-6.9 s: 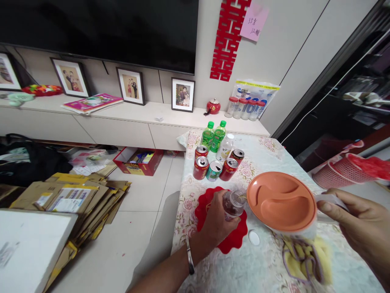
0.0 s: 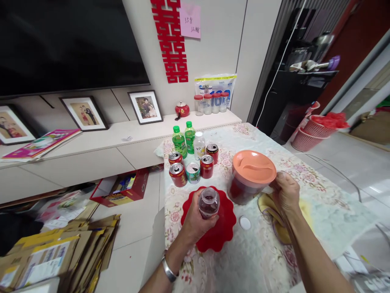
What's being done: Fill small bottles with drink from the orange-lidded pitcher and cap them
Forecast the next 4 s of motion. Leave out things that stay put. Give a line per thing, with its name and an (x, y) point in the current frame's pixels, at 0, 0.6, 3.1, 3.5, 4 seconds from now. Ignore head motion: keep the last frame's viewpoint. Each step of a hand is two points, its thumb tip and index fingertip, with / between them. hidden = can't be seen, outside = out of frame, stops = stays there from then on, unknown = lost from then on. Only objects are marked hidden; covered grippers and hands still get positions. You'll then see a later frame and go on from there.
small clear plastic bottle: (208, 203) (209, 205) (209, 211) stops
white bottle cap: (244, 222) (244, 222) (207, 203) (209, 203) (210, 201)
left hand: (216, 214)/(208, 193) (218, 215)/(208, 195) (221, 219)/(208, 198) stops
right hand: (275, 172)/(273, 177) (258, 221)/(262, 213) (217, 209)/(204, 201) (210, 210)/(202, 194) (210, 204)/(203, 194)

